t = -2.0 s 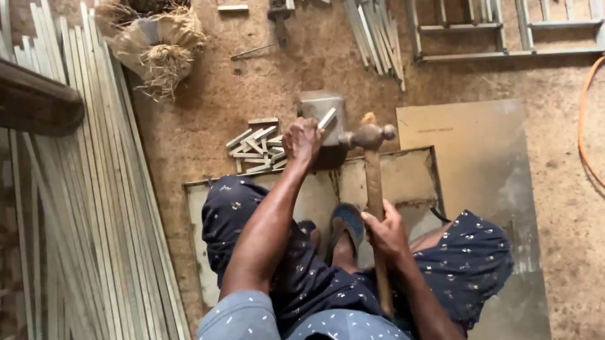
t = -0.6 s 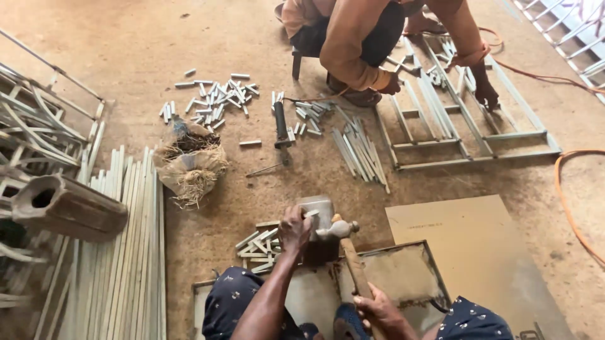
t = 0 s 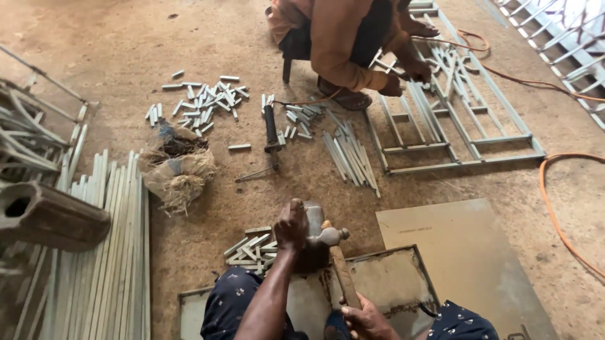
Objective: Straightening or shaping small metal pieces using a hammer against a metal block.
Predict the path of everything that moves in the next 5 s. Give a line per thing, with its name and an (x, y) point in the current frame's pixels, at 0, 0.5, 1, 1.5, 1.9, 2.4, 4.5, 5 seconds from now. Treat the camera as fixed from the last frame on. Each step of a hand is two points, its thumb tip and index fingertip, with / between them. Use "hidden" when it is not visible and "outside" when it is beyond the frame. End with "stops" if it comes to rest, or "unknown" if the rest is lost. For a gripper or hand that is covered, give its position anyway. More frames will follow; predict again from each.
ball-peen hammer with wooden handle: (342, 272) (342, 272) (344, 274) (345, 274) (347, 272) (399, 198) hidden hidden
short square metal bar: (302, 208) (305, 207) (309, 212) (312, 219) (306, 222) (303, 235) (302, 214) (298, 217)
left hand: (305, 208)/(298, 203) (309, 206)/(303, 197) (310, 211)/(307, 206) (306, 219)/(306, 222) (299, 234)/(295, 231) (292, 241)/(293, 242) (296, 214)/(295, 205) (299, 212)/(295, 201)
right hand: (344, 307)/(343, 299) (342, 306)/(341, 298) (343, 306)/(343, 299) (344, 302)/(344, 297) (347, 311)/(351, 290) (370, 249)/(382, 238) unknown

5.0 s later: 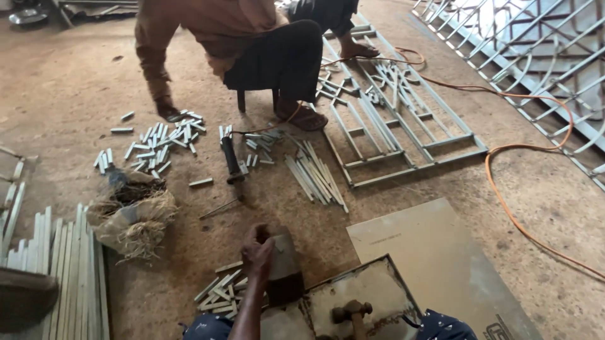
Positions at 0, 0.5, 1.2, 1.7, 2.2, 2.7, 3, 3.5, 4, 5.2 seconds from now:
ball-peen hammer with wooden handle: hidden hidden (356, 313) (360, 193) (351, 186) (327, 263) (342, 199) (346, 275) (381, 328) (380, 326)
short square metal bar: (269, 242) (272, 239) (275, 248) (277, 247) (278, 247) (277, 251) (274, 246) (275, 246) (266, 240) hidden
left hand: (270, 237)/(264, 226) (273, 242)/(267, 239) (269, 262)/(266, 261) (270, 259)/(270, 262) (271, 261)/(271, 263) (273, 258)/(271, 261) (269, 256)/(267, 258) (271, 254)/(268, 253) (267, 247)/(265, 246) (231, 248)/(229, 241)

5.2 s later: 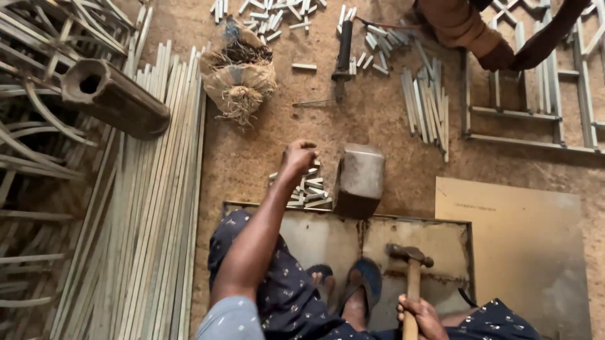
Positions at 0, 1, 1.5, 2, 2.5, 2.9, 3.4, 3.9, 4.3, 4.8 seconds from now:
ball-peen hammer with wooden handle: (413, 288) (415, 296) (415, 281) (413, 280) (408, 287) (408, 295) (411, 303) (405, 304) (410, 307) (444, 235)
short square metal bar: hidden hidden (317, 160) (320, 158) (329, 140) (350, 172) (366, 173) (367, 173) (364, 183) (365, 183)
left hand: (317, 150)/(316, 142) (300, 161)/(303, 155) (321, 162)/(314, 161) (317, 156)/(315, 155) (336, 138)/(328, 120) (352, 157)/(346, 150) (368, 166)/(363, 167) (369, 180)/(370, 167) (367, 185)/(366, 177) (367, 186)/(367, 177)
right hand: (402, 298)/(402, 301) (407, 293)/(407, 295) (408, 280)/(406, 280) (405, 282)/(402, 279) (400, 284)/(399, 284) (400, 290)/(401, 291) (401, 299)/(402, 298) (397, 302)/(397, 297) (399, 295)/(401, 295) (419, 269)/(434, 256)

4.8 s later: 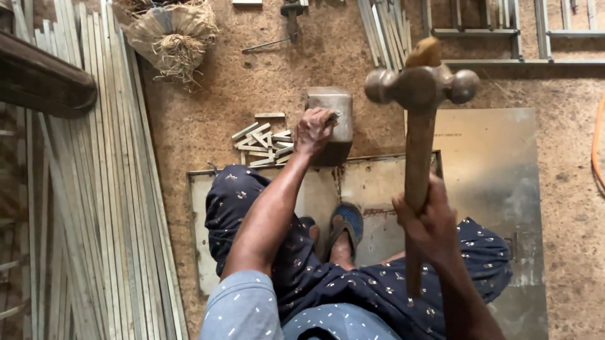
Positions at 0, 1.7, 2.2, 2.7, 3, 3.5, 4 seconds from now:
ball-peen hammer with wooden handle: (418, 161) hidden hidden hidden (354, 174) (349, 185) (387, 176)
short square metal bar: (332, 118) (314, 87) (316, 95) (315, 104) (316, 105) (316, 120) (312, 128)
left hand: (335, 121)/(334, 112) (316, 93)/(308, 80) (314, 102)/(308, 95) (308, 101)/(308, 96) (310, 106)/(309, 100) (313, 124)/(305, 119) (305, 128)/(300, 129)

